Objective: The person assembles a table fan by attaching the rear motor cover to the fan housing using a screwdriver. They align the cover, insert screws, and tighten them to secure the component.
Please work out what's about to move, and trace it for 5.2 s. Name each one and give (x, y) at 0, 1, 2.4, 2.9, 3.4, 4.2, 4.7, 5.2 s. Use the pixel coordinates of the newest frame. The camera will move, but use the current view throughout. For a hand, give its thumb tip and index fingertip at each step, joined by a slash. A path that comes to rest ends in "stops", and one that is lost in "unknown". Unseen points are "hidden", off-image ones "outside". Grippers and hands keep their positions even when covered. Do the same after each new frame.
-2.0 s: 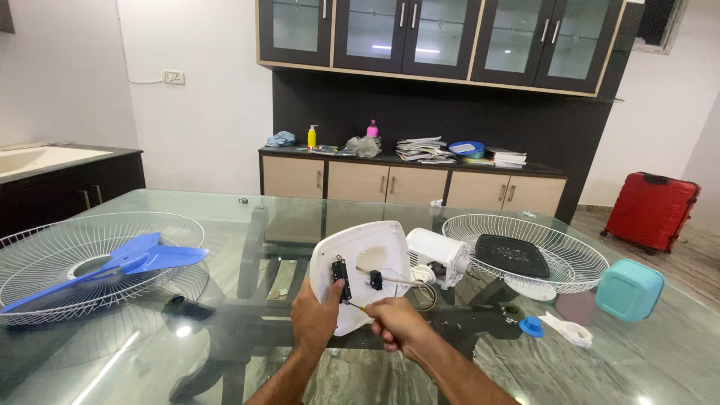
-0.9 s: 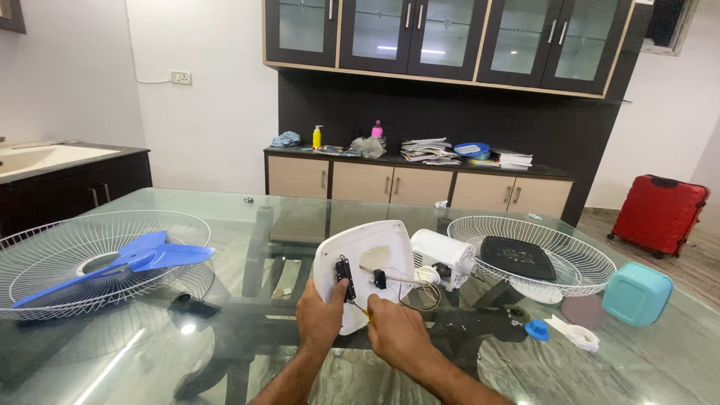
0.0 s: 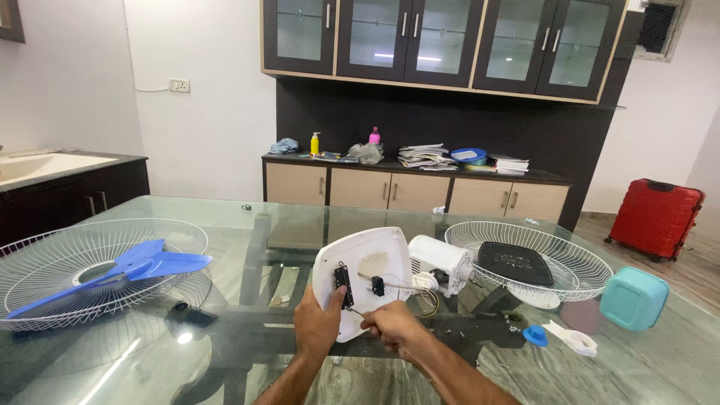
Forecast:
white table fan base housing: (362, 279) (369, 290) (377, 295) (380, 294) (385, 295) stops
yellow screwdriver: (364, 317) (385, 314) (370, 278) (379, 276) (367, 278) (357, 276) (389, 267) (387, 268)
left hand: (343, 289)/(328, 294) (351, 279)/(337, 275) (361, 283)/(343, 282) (362, 284)/(345, 283) (362, 286)/(349, 279) (361, 285)/(348, 276) (365, 282)/(350, 280) (367, 283)/(352, 281)
right hand: (368, 317)/(366, 329) (384, 324)/(383, 314) (375, 280)/(380, 288) (371, 281)/(377, 280) (371, 284)/(373, 274) (374, 279)/(375, 274) stops

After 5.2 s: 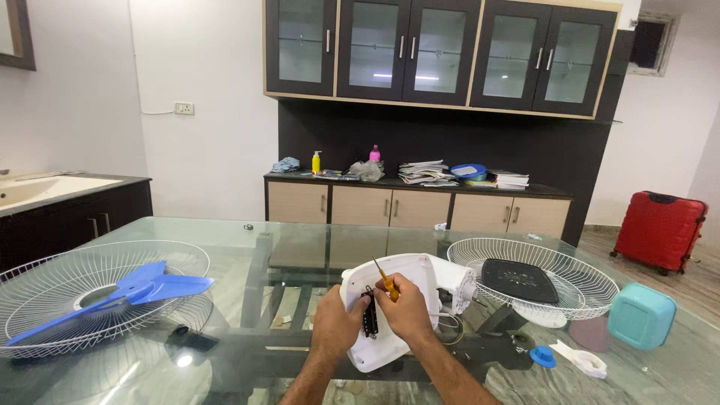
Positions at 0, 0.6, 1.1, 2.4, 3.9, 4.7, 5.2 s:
yellow screwdriver: (387, 282) (384, 288) (380, 282) (364, 297) (402, 304) (399, 301) (397, 294)
right hand: (376, 290)/(379, 286) (375, 292)/(378, 287) (374, 289)/(381, 288) (374, 292)/(381, 293) (403, 313)/(401, 299) (402, 311)/(402, 301) (401, 303)/(400, 293)

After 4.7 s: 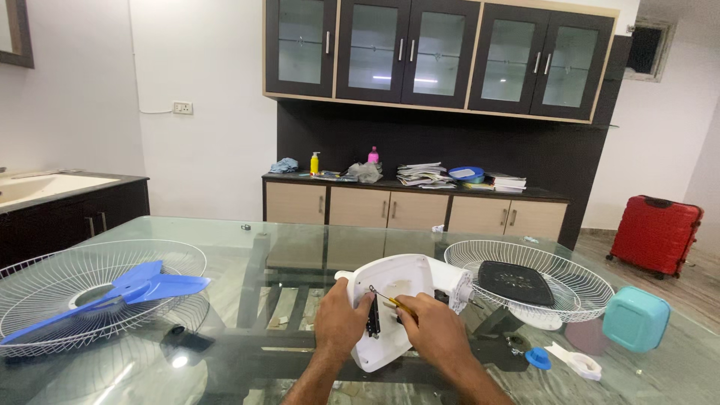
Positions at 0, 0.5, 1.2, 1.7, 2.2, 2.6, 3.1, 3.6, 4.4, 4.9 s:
white table fan base housing: (390, 309) (391, 304) (391, 290) (393, 295) (394, 303) (397, 296) (394, 300) stops
yellow screwdriver: (397, 304) (395, 297) (404, 286) (412, 286) (402, 290) (404, 284) (394, 285) (397, 290) (389, 287) (387, 287)
left hand: (371, 297)/(354, 298) (371, 290)/(353, 289) (372, 278)/(352, 274) (370, 283)/(354, 246) (375, 292)/(364, 257) (376, 285)/(365, 258) (375, 286)/(364, 261) stops
right hand: (400, 314)/(400, 304) (399, 306)/(398, 296) (403, 294)/(410, 280) (409, 290)/(410, 278) (405, 297)/(404, 288) (406, 291)/(405, 281) (399, 295)/(400, 286) (396, 298)/(405, 289) (392, 282)/(399, 294) (389, 285)/(396, 291)

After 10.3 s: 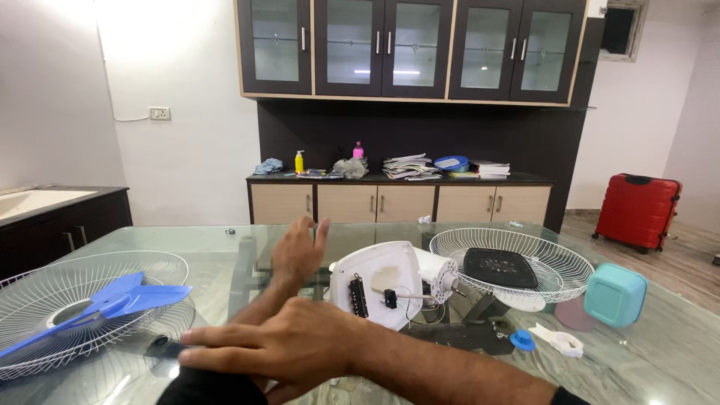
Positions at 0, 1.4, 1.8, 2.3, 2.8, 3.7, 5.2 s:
white table fan base housing: (377, 287) (377, 287) (377, 287) (377, 287) (368, 289) (353, 297) (347, 293)
yellow screwdriver: hidden (428, 221) (426, 240) (412, 286) (382, 307) hidden (432, 320)
left hand: (326, 221)/(310, 223) outside outside/(579, 383) (388, 290)/(361, 238) (341, 301)/(335, 295) (334, 300)/(315, 303) (323, 296)/(310, 299)
right hand: outside/(194, 348) (420, 228)/(425, 222) (425, 251)/(433, 243) (412, 285)/(413, 276) (387, 313)/(389, 303) (433, 312)/(433, 311) (438, 305)/(436, 292)

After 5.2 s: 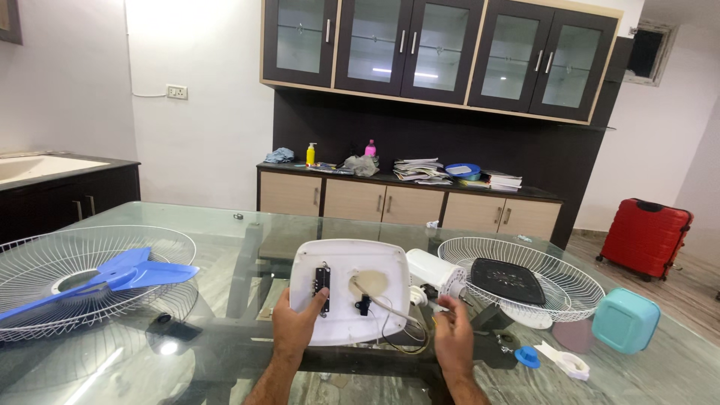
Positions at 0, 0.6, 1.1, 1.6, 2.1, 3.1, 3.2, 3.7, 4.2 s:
white table fan base housing: (350, 291) (360, 301) (356, 301) (349, 291) (363, 300) stops
left hand: (325, 291)/(312, 293) (339, 300)/(322, 297) (334, 300)/(320, 299) (324, 292)/(318, 292) (341, 300)/(324, 297) (342, 302)/(323, 300) (341, 302)/(322, 301) (343, 303)/(325, 300) (346, 304)/(328, 299)
right hand: (439, 313)/(439, 300) (415, 314)/(420, 317) (408, 289)/(404, 276) (399, 279)/(399, 272) (402, 287)/(401, 284) (422, 324)/(423, 304) (425, 321)/(425, 305) (407, 302)/(411, 301) (398, 314)/(407, 293)

